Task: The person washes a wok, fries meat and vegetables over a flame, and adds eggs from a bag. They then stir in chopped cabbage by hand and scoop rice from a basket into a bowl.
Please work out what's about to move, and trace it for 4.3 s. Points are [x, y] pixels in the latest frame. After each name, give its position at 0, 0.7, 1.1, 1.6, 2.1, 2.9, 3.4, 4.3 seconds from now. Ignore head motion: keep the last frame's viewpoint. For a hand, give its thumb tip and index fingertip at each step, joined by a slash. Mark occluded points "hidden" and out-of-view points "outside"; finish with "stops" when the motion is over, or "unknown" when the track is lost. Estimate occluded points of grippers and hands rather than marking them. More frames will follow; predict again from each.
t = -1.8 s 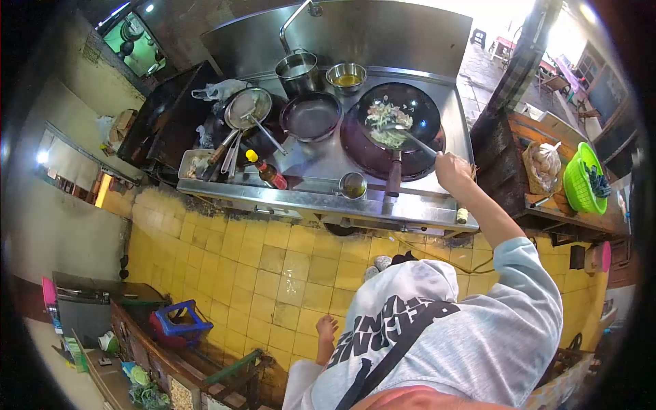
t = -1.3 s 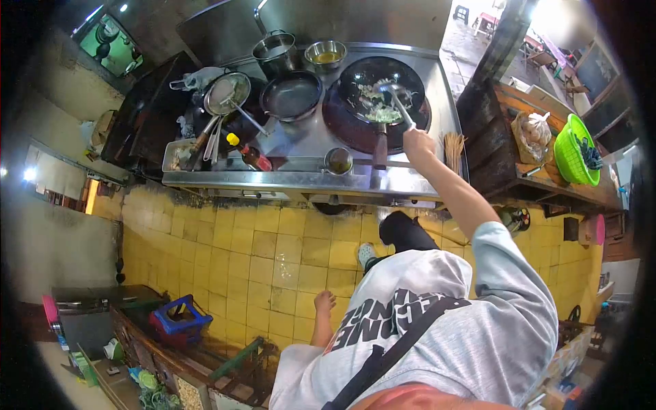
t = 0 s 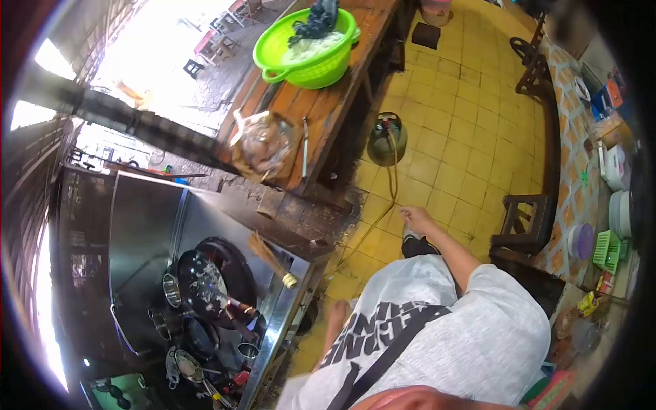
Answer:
dark striped cloth: [318, 20] [320, 13] [317, 13] [229, 30] [265, 79] [269, 62] [283, 44] [273, 64]
left hand: [340, 287]/[340, 287] [338, 22]/[327, 15] [308, 9]/[307, 4] [217, 30]/[209, 27] [265, 84]/[246, 96] [268, 80]/[252, 87] [270, 62]/[267, 81] [267, 96]/[260, 107]
right hand: [409, 216]/[402, 211] [491, 171]/[490, 170] [485, 123]/[484, 124] [408, 39]/[405, 41] [353, 26]/[354, 32] [355, 32]/[354, 35] [359, 28]/[355, 30] [361, 25]/[360, 27]

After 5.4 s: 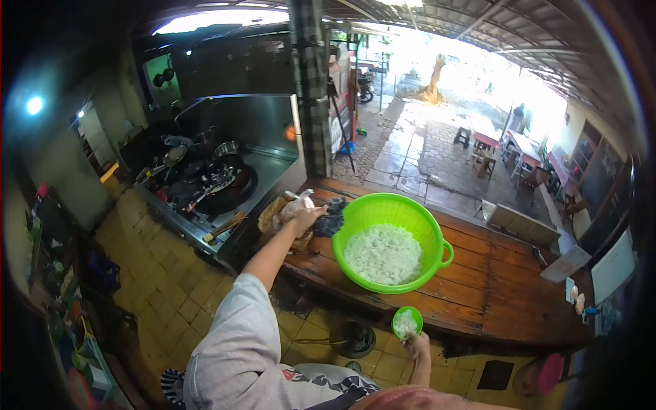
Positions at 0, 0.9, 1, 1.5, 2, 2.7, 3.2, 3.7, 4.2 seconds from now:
dark striped cloth: [329, 217] [348, 211] stops
small green bowl: [407, 322] [171, 348] [158, 349] [130, 348] [166, 385] [168, 388] [155, 354] [186, 342] [182, 341]
clear plastic bag: hidden hidden hidden [185, 391] [185, 391] [185, 391] [185, 391] [190, 394] [175, 382]
left hand: [326, 211]/[324, 213] [165, 360]/[173, 358] [155, 359]/[163, 356] [134, 355]/[136, 355] [168, 383]/[177, 392] [173, 384]/[177, 395] [162, 357]/[165, 359] [189, 395]/[189, 400] [178, 378]/[178, 379]
right hand: [408, 335]/[407, 328] [186, 344]/[181, 336] [168, 343]/[167, 340] [132, 322]/[137, 323] [192, 313]/[197, 311] [211, 325]/[214, 322] [159, 350]/[162, 348] [191, 338]/[193, 335] [187, 338]/[188, 335]

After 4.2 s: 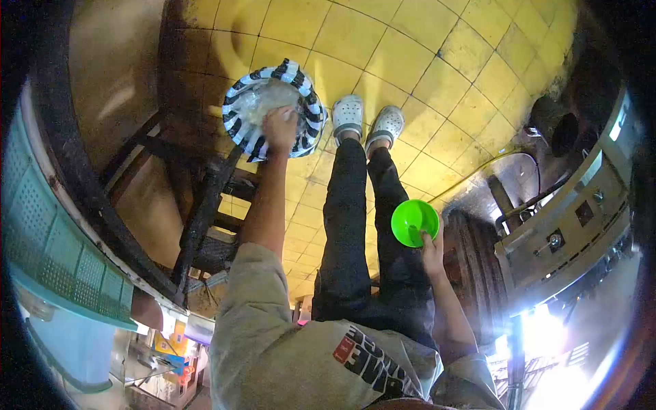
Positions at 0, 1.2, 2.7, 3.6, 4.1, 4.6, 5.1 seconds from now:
small green bowl: [415, 223] [428, 230] [483, 294] [456, 293] [461, 345] [430, 344] [365, 334]
clear plastic bag: [271, 100] [260, 103] [276, 179] hidden hidden hidden hidden
left hand: [291, 112]/[288, 108] [260, 115]/[254, 115] [286, 210]/[280, 197] [622, 283]/[622, 278] [628, 219]/[629, 212] unknown
right hand: [423, 233]/[432, 212] [436, 239]/[445, 222] [484, 304]/[502, 292] [453, 301]/[450, 296] [462, 352]/[453, 347] [427, 353]/[430, 344] [366, 336]/[363, 332]

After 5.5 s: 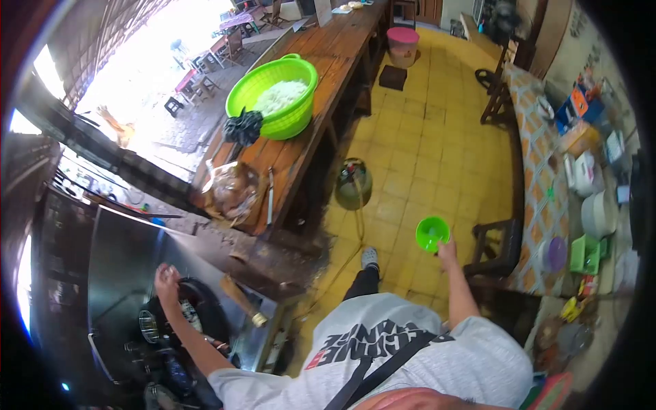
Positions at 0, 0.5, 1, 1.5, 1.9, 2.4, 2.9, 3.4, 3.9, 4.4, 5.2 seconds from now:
small green bowl: [433, 234] [494, 209] [282, 57] [270, 108] [266, 83] [269, 108] [262, 86] [266, 99] [273, 105] [268, 87] [280, 89]
left hand: [171, 269]/[167, 266] [251, 109]/[227, 111] [263, 115]/[241, 118] [261, 115]/[242, 115] [263, 117]/[242, 118] [262, 117]/[242, 118] [261, 117]/[242, 117] [261, 117]/[242, 117] [262, 116]/[243, 117] [260, 103]/[241, 100] [271, 89]/[264, 88]
right hand: [441, 241]/[445, 231] [491, 211]/[491, 211] [293, 54]/[283, 44] [280, 98]/[269, 101] [273, 73]/[265, 79] [278, 99]/[269, 100] [269, 78]/[259, 81] [275, 91]/[263, 94] [283, 95]/[268, 103] [281, 80]/[268, 81] [290, 79]/[276, 84]

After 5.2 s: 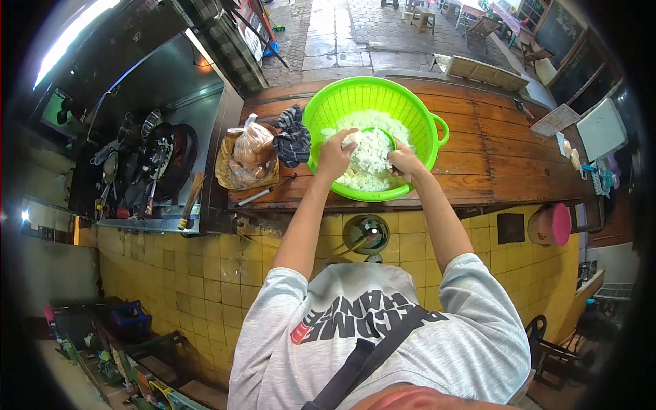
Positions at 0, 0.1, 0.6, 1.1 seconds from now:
small green bowl: [372, 149] [371, 150] [375, 145] [363, 133]
left hand: [355, 144]/[354, 132] [357, 146]/[357, 133] [344, 136]/[337, 126] [334, 151]/[331, 137]
right hand: [390, 157]/[382, 138] [390, 158]/[381, 139] [392, 151]/[384, 136] [380, 141]/[371, 125]

